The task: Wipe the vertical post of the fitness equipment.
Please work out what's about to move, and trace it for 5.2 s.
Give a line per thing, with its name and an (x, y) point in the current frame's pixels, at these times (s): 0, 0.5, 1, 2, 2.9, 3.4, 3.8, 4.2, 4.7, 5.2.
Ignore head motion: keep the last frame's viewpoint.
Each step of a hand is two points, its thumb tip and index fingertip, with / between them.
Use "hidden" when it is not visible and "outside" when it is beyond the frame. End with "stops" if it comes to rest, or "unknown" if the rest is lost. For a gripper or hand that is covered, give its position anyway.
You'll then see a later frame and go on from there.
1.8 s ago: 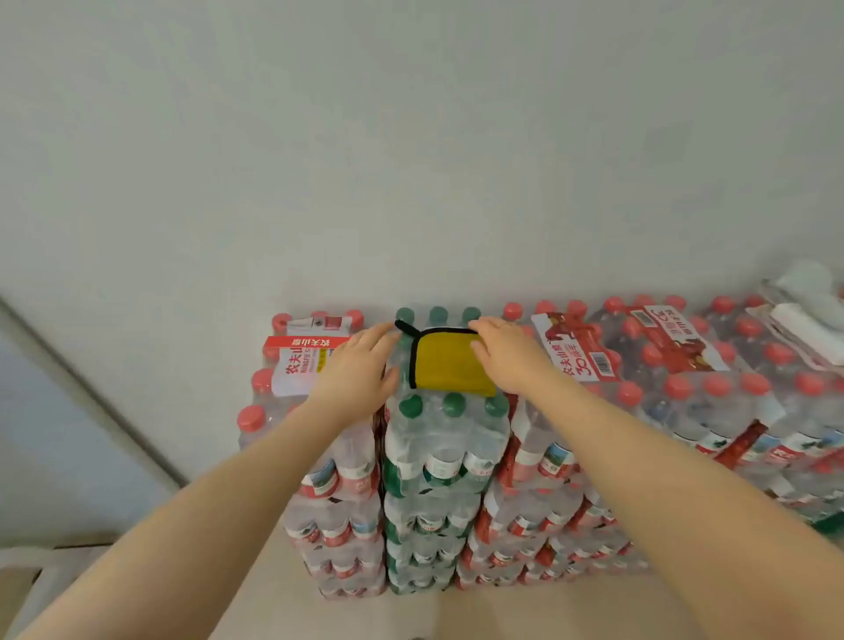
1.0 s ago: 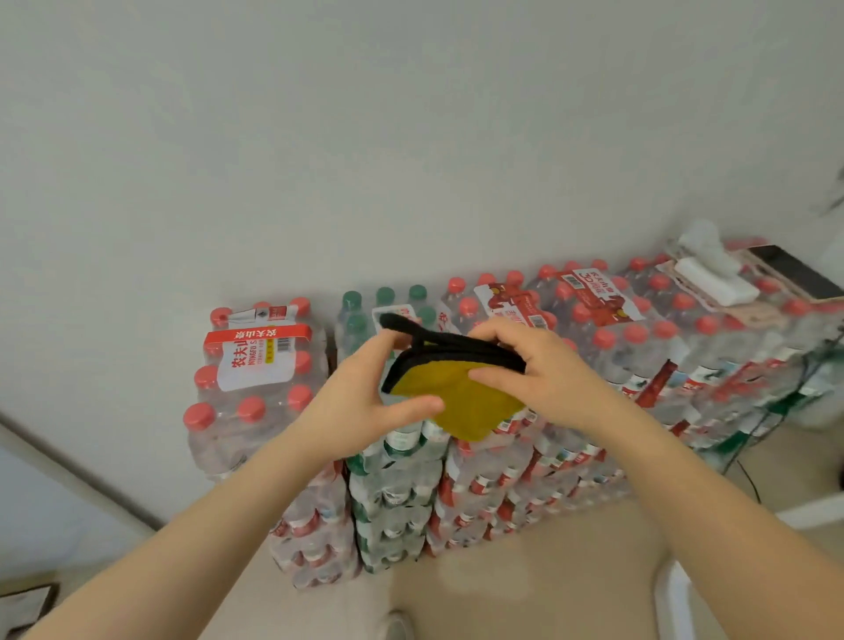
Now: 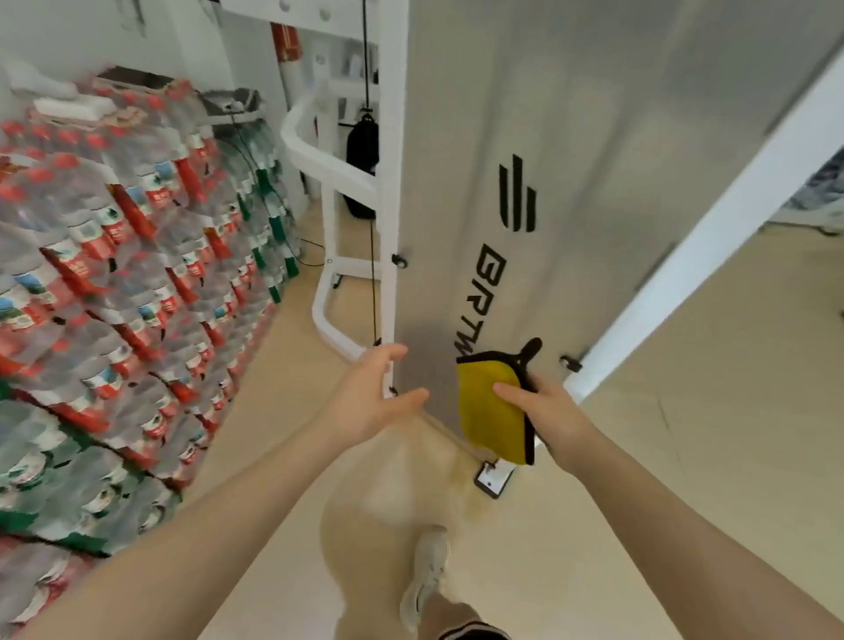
yellow rag with black trim: (496, 402) (733, 367) outside outside hidden hidden hidden hidden hidden outside
left hand: (427, 387)/(407, 344) (697, 322)/(723, 247) (754, 214)/(834, 99) outside outside unknown
right hand: (488, 379)/(493, 367) (759, 342)/(767, 330) (820, 185)/(840, 163) outside unknown

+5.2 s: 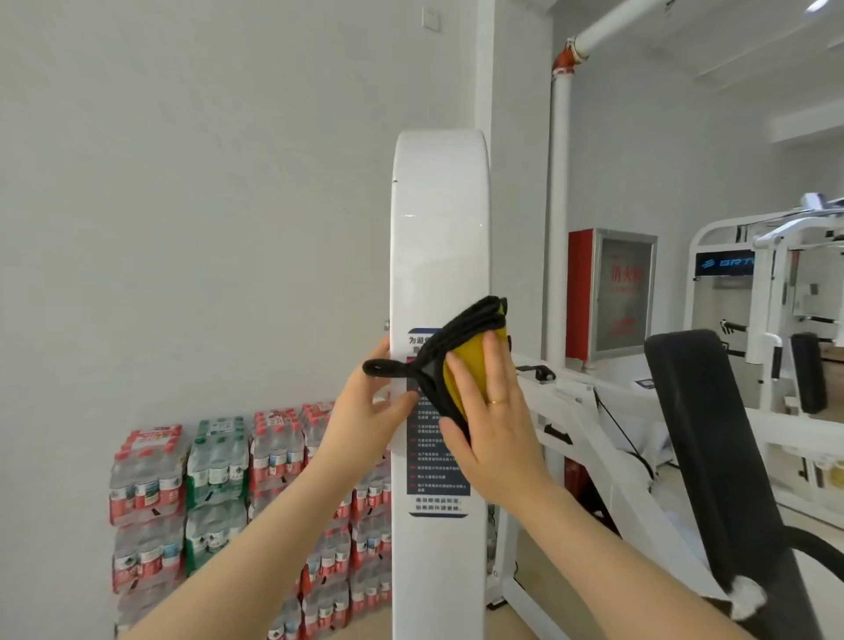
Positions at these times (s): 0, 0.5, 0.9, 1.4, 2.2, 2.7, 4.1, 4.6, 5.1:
yellow rag with black trim: (464, 363) (430, 341) (414, 350) (419, 399) (461, 355) (461, 441) (449, 410) (408, 532) (420, 629)
left hand: (415, 388)/(413, 337) (381, 421)/(365, 364) (382, 337)/(389, 305) (364, 361)/(397, 309) (417, 382)/(400, 312) (410, 465)/(408, 426) (364, 492)/(375, 450) (296, 539)/(308, 488) (289, 598)/(312, 557)
right hand: (444, 408)/(448, 348) (405, 390)/(409, 365) (393, 392)/(380, 360) (405, 423)/(383, 383) (427, 386)/(459, 321) (451, 474)/(457, 418) (428, 444)/(415, 390) (394, 577)/(407, 555) outside

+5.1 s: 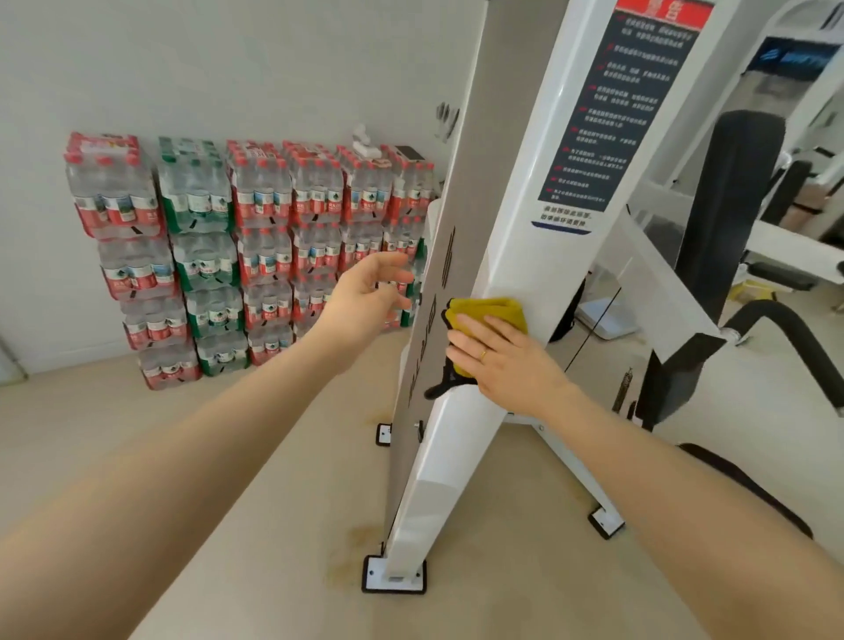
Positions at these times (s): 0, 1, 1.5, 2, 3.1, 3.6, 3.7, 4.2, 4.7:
yellow rag with black trim: (483, 333) (557, 273) (534, 298) (553, 285) (535, 310) (517, 357) (534, 310) (483, 421) (478, 415)
left hand: (385, 289)/(407, 257) (491, 302)/(504, 268) (514, 324)/(492, 288) (485, 337)/(490, 286) (468, 358)/(465, 330) (466, 358)/(468, 331) (468, 357)/(466, 329) (442, 430)/(437, 393) (445, 428)/(445, 395)
right hand: (489, 365)/(468, 340) (518, 310)/(556, 251) (522, 320)/(533, 282) (542, 267)/(586, 246) (533, 305)/(565, 276) (514, 352)/(540, 318) (530, 314)/(563, 279) (478, 421)/(502, 390) (466, 423)/(488, 395)

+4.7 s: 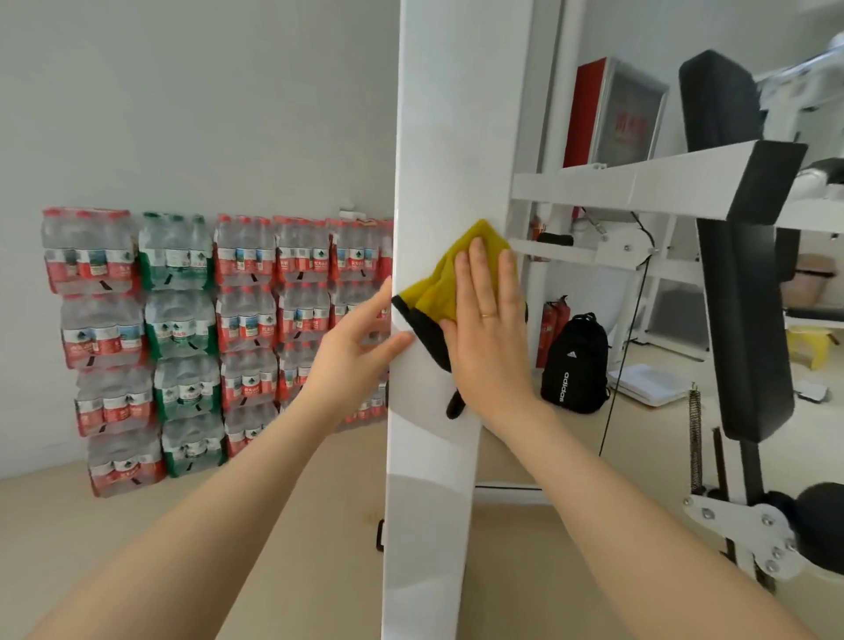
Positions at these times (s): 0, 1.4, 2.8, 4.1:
yellow rag with black trim: (455, 293) (420, 484) (436, 518) (446, 521)
left hand: (408, 331)/(401, 277) (395, 545)/(390, 506) (398, 547)/(392, 501) (400, 559)/(392, 503)
right hand: (439, 311)/(462, 249) (396, 514)/(389, 490) (419, 528)/(445, 484) (434, 520)/(478, 476)

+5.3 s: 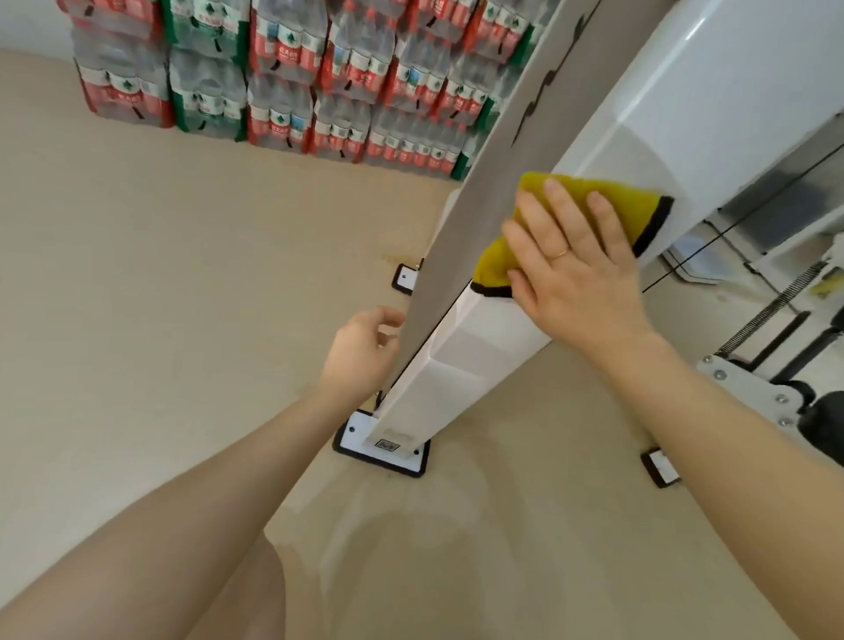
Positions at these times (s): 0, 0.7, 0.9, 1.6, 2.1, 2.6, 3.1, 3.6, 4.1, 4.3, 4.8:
yellow rag with black trim: (570, 227) (470, 340) (455, 351) (468, 382) (474, 383) (452, 403) (426, 427) (418, 429) (440, 415) (455, 399) (434, 377)
left hand: (389, 332)/(403, 313) (404, 396)/(413, 362) (409, 391)/(414, 366) (405, 394)/(412, 359) (419, 392)/(418, 373) (425, 412)/(416, 380) (424, 416)/(423, 380) (407, 419)/(422, 379) (413, 426)/(427, 379) (403, 414)/(422, 389) (369, 406)/(383, 398)
right hand: (518, 253)/(520, 215) (444, 358)/(432, 333) (430, 368)/(420, 346) (436, 386)/(459, 368) (453, 376)/(511, 374) (441, 398)/(481, 382) (426, 427)/(458, 402) (413, 433)/(427, 417) (436, 419)/(454, 400) (449, 412)/(486, 387) (429, 398)/(408, 373)

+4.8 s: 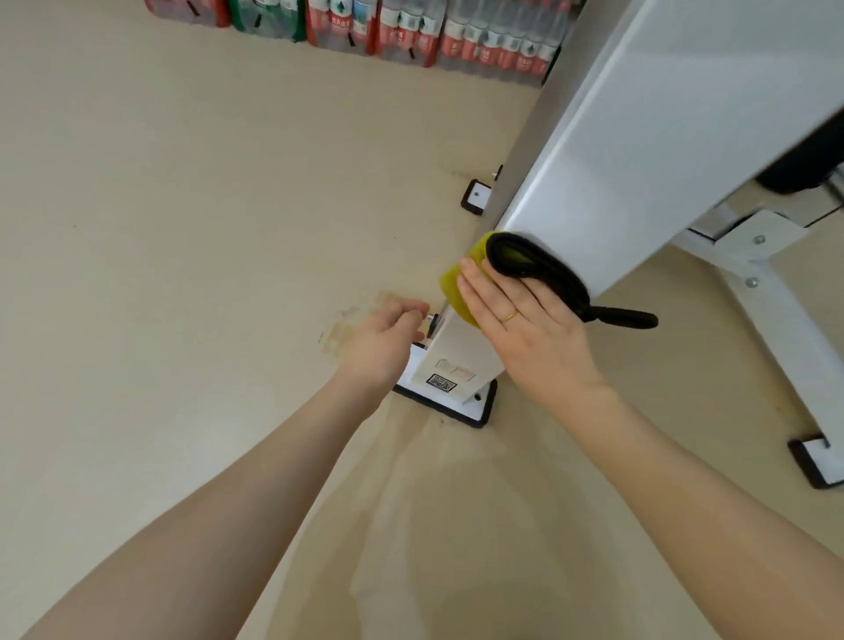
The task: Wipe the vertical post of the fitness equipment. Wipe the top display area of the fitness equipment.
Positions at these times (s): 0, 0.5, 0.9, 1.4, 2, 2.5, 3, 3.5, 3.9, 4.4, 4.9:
yellow rag with black trim: (508, 274) (443, 339) (455, 326) (452, 333) hidden hidden hidden hidden hidden hidden hidden
left hand: (411, 314)/(431, 306) (348, 355)/(364, 345) (340, 354)/(358, 341) (295, 334)/(315, 320) unknown
right hand: (499, 306)/(468, 267) (418, 375)/(412, 343) (441, 356)/(436, 340) (429, 360)/(419, 342) unknown

